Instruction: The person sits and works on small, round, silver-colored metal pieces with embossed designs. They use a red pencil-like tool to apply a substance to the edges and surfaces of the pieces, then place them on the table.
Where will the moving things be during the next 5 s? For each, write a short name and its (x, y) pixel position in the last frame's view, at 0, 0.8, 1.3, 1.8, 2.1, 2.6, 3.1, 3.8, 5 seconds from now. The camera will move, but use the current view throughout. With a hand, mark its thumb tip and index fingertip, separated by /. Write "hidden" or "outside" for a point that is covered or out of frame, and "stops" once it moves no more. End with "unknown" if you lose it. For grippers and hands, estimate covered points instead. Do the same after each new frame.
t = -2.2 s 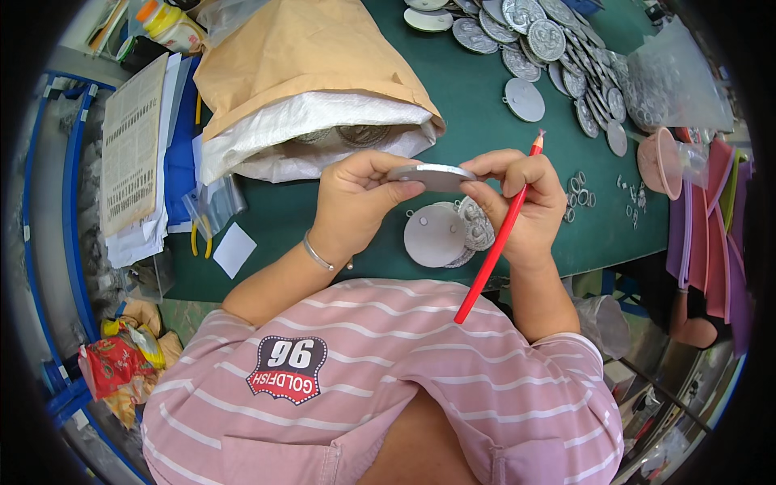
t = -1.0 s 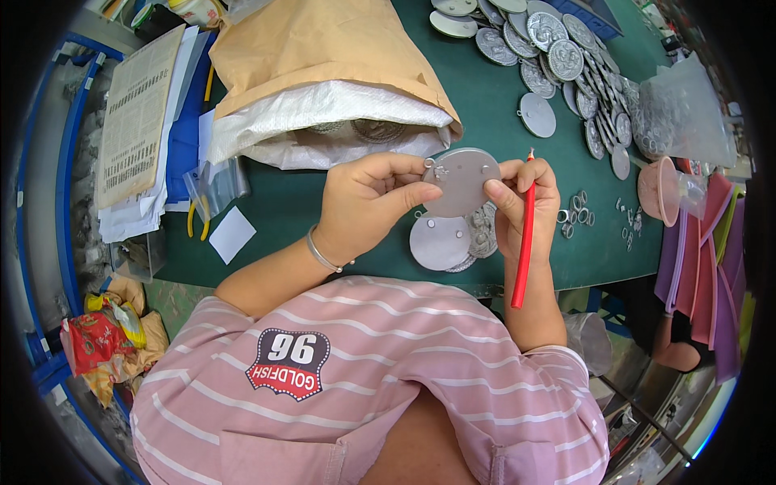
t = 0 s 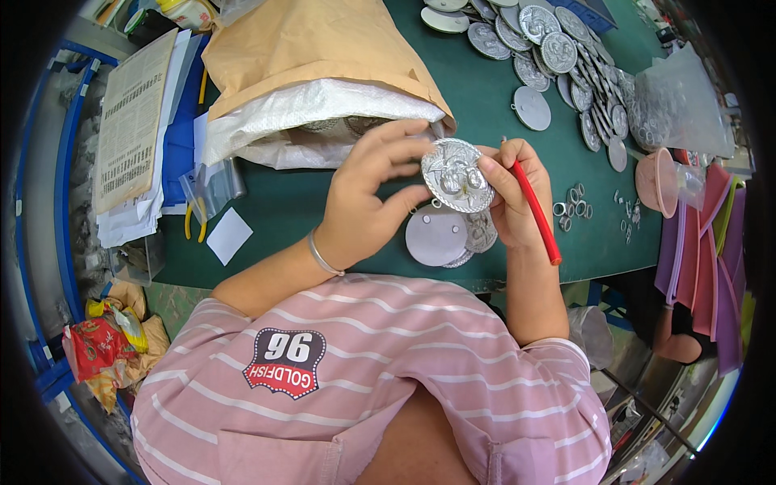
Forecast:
red pencil: (532, 204) (539, 237) (524, 238) (518, 245) (534, 236) (539, 198) (541, 194) (511, 172) (503, 231)
embossed silver medallion: (457, 175) (429, 156) (430, 157) (428, 157) (427, 159) (437, 169) (439, 173) (402, 192) hidden
embossed silver medallion: (531, 108) (531, 108) (531, 108) (531, 108) (531, 108) (531, 108) (531, 108) (531, 108) (437, 186)
left hand: (429, 186)/(434, 152) (403, 150)/(418, 150) (407, 148)/(431, 147) (407, 149)/(428, 144) (411, 153)/(422, 139) (423, 181)/(418, 133) (428, 182)/(423, 136) (391, 189)/(404, 186) (439, 200)/(438, 173)
right hand: (484, 158)/(504, 160) (494, 185)/(498, 182) (470, 187)/(478, 187) (460, 193)/(471, 197) (472, 190)/(479, 194) (492, 149)/(455, 173) (492, 146)/(452, 167) (492, 134)/(517, 135) (463, 197)/(502, 200)

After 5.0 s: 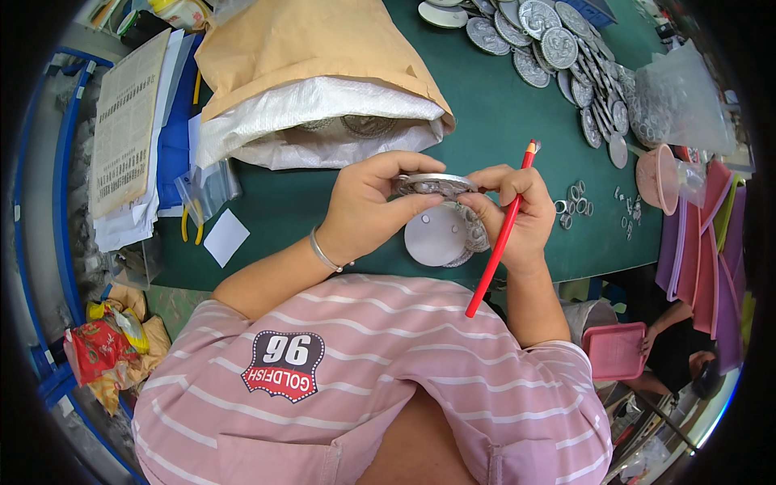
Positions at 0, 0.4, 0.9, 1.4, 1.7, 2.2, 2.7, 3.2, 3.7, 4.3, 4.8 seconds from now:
red pencil: (504, 230) (496, 229) (499, 209) (501, 227) (482, 229) (524, 222) (546, 199) (551, 216) (533, 234) (527, 89) (563, 112)
embossed silver medallion: (436, 184) (432, 190) (437, 172) (435, 181) (438, 193) (465, 177) (458, 162) (464, 164) (484, 183) (469, 205) (469, 205)
left hand: (438, 199)/(438, 172) (438, 206)/(437, 178) (429, 173)/(442, 157) (422, 187)/(420, 176) (421, 188)/(430, 177) (429, 200)/(427, 176) (423, 173)/(424, 136) (421, 164)/(436, 157) (449, 189)/(457, 163) (450, 209)/(458, 192) (439, 172)/(451, 168)
right hand: (463, 195)/(503, 199) (461, 197)/(499, 202) (491, 169)/(515, 176) (468, 194)/(508, 200) (447, 203)/(484, 214) (496, 180)/(526, 181) (501, 155)/(509, 161) (510, 167)/(523, 175) (508, 199)/(530, 209) (516, 80)/(539, 75) (565, 96)/(569, 97)

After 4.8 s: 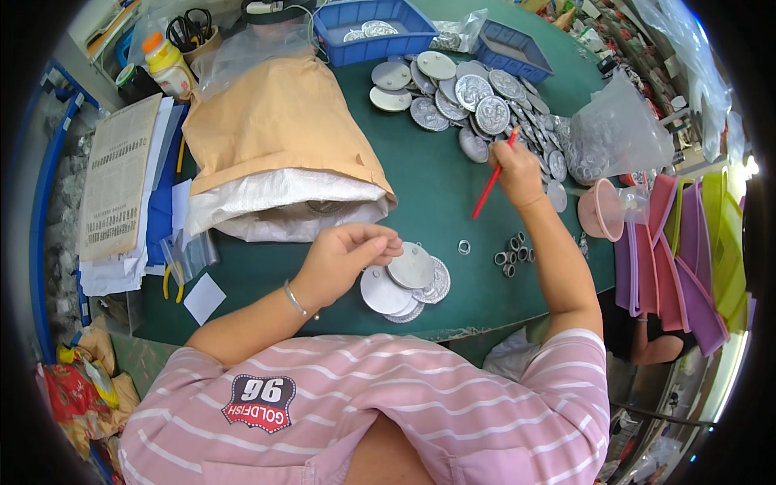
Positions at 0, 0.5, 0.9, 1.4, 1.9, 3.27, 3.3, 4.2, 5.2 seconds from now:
red pencil: (496, 173) (493, 139) (494, 148) (483, 250) (449, 287) (463, 284) (460, 282) (502, 275) (469, 314)
embossed silver medallion: (492, 115) (488, 127) (476, 144) (396, 243) (390, 244) (404, 248) (405, 247) (388, 244) (389, 249)
left hand: (384, 241)/(395, 237) (390, 242)/(400, 243) (390, 239)/(398, 226) (387, 249)/(395, 226) (374, 248)/(379, 235) (382, 261)/(383, 248) (379, 258)/(380, 246) (371, 253)/(374, 237) (371, 258)/(377, 243)
right hand: (497, 158)/(500, 159) (483, 132)/(507, 134) (487, 137)/(504, 139) (451, 209)/(462, 221) (424, 255)/(453, 260) (426, 250)/(460, 254) (424, 250)/(458, 253) (503, 251)/(472, 219) (419, 277)/(432, 286)

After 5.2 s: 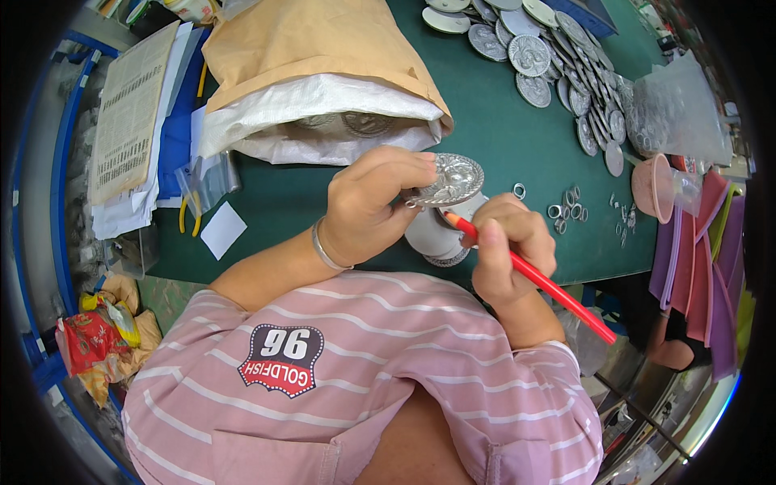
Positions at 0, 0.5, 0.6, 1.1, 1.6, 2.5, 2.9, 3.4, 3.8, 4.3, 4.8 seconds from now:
red pencil: (531, 273) (519, 271) (534, 268) (544, 202) (545, 222) (558, 203) (574, 157) (518, 74) (514, 205) (469, 222) (494, 231)
embossed silver medallion: (445, 181) (443, 183) (446, 184) (465, 167) (470, 175) (435, 191) hidden hidden hidden hidden hidden
embossed silver medallion: (529, 56) (529, 56) (529, 56) (529, 56) (529, 56) (529, 56) (529, 56) (528, 57) (475, 153) (448, 193) (452, 178)
left hand: (421, 190)/(433, 171) (415, 191)/(429, 176) (416, 187)/(429, 178) (407, 145)/(410, 115) (417, 157)/(430, 166) (397, 175)/(398, 161) (300, 88)/(290, 73) (398, 151)/(401, 137) (448, 201)/(444, 151) (432, 197)/(436, 182) (425, 193)/(430, 175)
right hand: (480, 219)/(493, 232) (460, 214)/(474, 224) (493, 226)/(501, 229) (492, 162)/(504, 158) (494, 194)/(522, 190) (538, 153)/(523, 143) (551, 107)/(553, 104) (528, 63)/(536, 54) (494, 158)/(530, 156) (458, 192)/(477, 203) (478, 185)/(512, 188)

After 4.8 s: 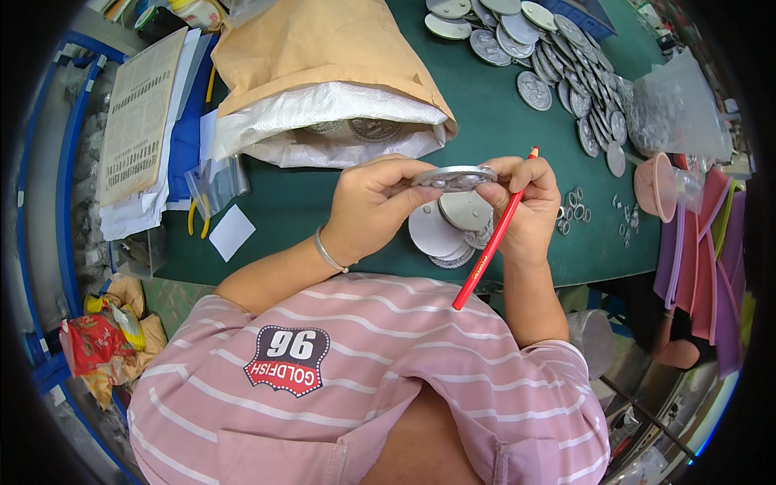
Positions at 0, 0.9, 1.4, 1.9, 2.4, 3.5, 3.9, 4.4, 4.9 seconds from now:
red pencil: (497, 230) (502, 230) (516, 220) (510, 227) (550, 223) (540, 210) (545, 186) (489, 245) (527, 110)
embossed silver medallion: (455, 178) (455, 180) (448, 177) (450, 171) (457, 170) (453, 181) (456, 180) (418, 196) hidden
left hand: (429, 195)/(434, 177) (427, 196)/(429, 176) (418, 159)/(433, 141) (415, 156)/(433, 143) (429, 166)/(448, 181) (440, 200)/(451, 197) (417, 185)/(434, 166) (418, 173)/(441, 172) (295, 82)/(309, 69)
right hand: (480, 186)/(513, 189) (483, 182)/(512, 182) (481, 176)/(501, 173) (484, 198)/(524, 188) (506, 159)/(525, 172) (483, 163)/(489, 170) (496, 150)/(477, 152) (447, 201)/(450, 191) (517, 95)/(544, 90)

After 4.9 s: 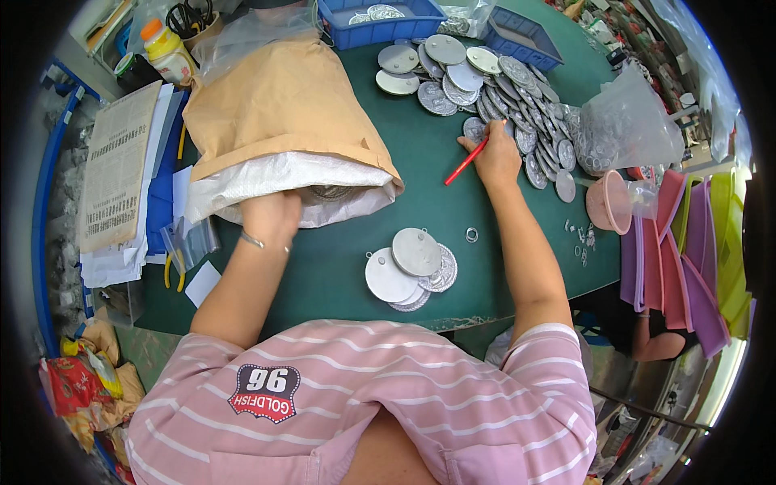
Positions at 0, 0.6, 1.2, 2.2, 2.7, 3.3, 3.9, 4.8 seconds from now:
red pencil: (474, 154) (490, 153) (493, 151) (475, 277) (470, 269) (475, 266) (430, 266) (433, 275)
embossed silver medallion: (475, 130) (475, 130) (460, 143) (396, 236) (393, 236) (380, 233) (391, 232) (396, 236)
left hand: (259, 146)/(271, 133) (396, 223)/(412, 223) (404, 277)/(419, 242) (381, 239)/(382, 228) (385, 243)/(386, 230) (365, 216)/(384, 219) (364, 218)/(393, 231) (382, 239)/(391, 217)
right hand: (465, 141)/(490, 133) (493, 131)/(514, 139) (478, 145)/(496, 144) (435, 240)/(469, 231) (429, 236)/(459, 227) (443, 232)/(470, 221) (411, 233)/(436, 234) (409, 244)/(443, 246)

